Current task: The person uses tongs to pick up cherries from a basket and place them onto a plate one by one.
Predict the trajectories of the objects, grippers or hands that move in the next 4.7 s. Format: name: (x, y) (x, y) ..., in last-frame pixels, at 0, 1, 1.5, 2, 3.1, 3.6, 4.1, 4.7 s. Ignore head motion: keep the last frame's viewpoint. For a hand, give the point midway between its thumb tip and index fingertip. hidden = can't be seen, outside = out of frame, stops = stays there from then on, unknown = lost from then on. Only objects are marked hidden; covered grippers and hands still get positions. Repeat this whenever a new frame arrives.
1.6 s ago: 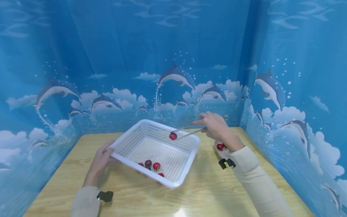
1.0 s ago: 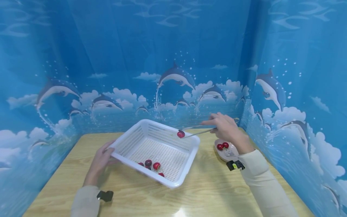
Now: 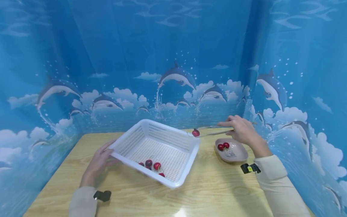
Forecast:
metal tongs: (222, 130) (244, 136) (255, 144) (259, 148) (257, 145) (243, 135) (232, 131) (217, 131)
red cherry: (196, 133) (217, 139) (229, 146) (234, 150) stops
right hand: (222, 130) (243, 137) (254, 144) (259, 149) (255, 146) (240, 136) (229, 132) (214, 132)

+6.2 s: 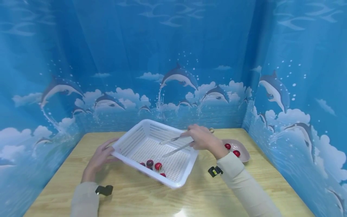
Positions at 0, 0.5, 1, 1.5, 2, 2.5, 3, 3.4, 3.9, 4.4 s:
metal tongs: (185, 141) (178, 145) (177, 148) (172, 151) (166, 152) (166, 150) (169, 145) (171, 142) (177, 140) (183, 138)
red cherry: (158, 166) (158, 166) (158, 166) (154, 167) (153, 167) (154, 164) (155, 160) (156, 156) (159, 151) (162, 147)
right hand: (184, 142) (179, 145) (178, 148) (174, 151) (168, 151) (168, 149) (170, 144) (173, 142) (178, 140) (185, 138)

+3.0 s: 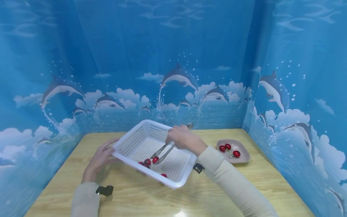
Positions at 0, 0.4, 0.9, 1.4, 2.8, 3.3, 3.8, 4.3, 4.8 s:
metal tongs: (169, 145) (171, 143) (177, 140) (183, 138) (214, 136) (233, 140) (248, 144) (257, 149) (256, 152)
red cherry: (156, 160) (156, 156) (159, 152) (162, 148) (188, 137) (206, 139) (220, 141) (230, 147) (229, 151)
right hand: (170, 144) (173, 142) (178, 140) (185, 139) (214, 137) (232, 141) (247, 145) (256, 151) (257, 155)

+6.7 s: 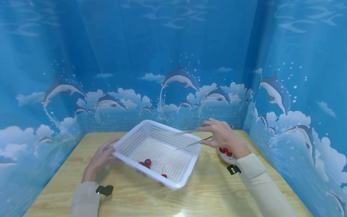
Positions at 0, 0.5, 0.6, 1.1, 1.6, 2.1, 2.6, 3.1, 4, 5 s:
metal tongs: (202, 136) (184, 135) (182, 136) (166, 143) (160, 147) (159, 149) (160, 147) (165, 138) (179, 133) (207, 132)
dark red cherry: (148, 162) (148, 162) (148, 162) (148, 162) (148, 162) (148, 162) (150, 159) (151, 150) (159, 143) (165, 145)
right hand: (197, 138) (180, 138) (177, 138) (166, 144) (159, 148) (158, 150) (159, 147) (164, 141) (177, 136) (201, 134)

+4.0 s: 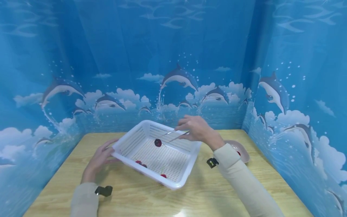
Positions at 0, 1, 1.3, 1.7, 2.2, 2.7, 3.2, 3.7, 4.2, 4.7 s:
metal tongs: (178, 133) (206, 132) (204, 133) (187, 132) (174, 133) (173, 136) (176, 130) (189, 127) (208, 128) (229, 133)
dark red cherry: (158, 143) (163, 146) (163, 146) (163, 146) (163, 146) (161, 146) (159, 139) (168, 133) (185, 132) (204, 135)
right hand: (176, 136) (200, 133) (199, 135) (186, 134) (173, 135) (173, 138) (176, 132) (188, 128) (206, 130) (227, 135)

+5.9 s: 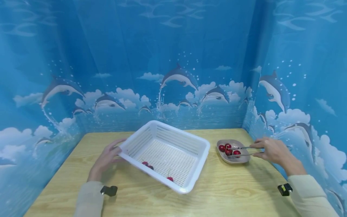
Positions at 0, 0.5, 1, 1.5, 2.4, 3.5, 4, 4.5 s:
metal tongs: (255, 151) (254, 153) (245, 137) (213, 129) (179, 146) (176, 156) (181, 152) (190, 145)
red cherry: (170, 179) (170, 179) (170, 179) (170, 179) (170, 179) (165, 176) (166, 169) (169, 159)
right hand: (251, 153) (251, 155) (239, 140) (210, 131) (180, 145) (176, 160) (181, 154) (189, 147)

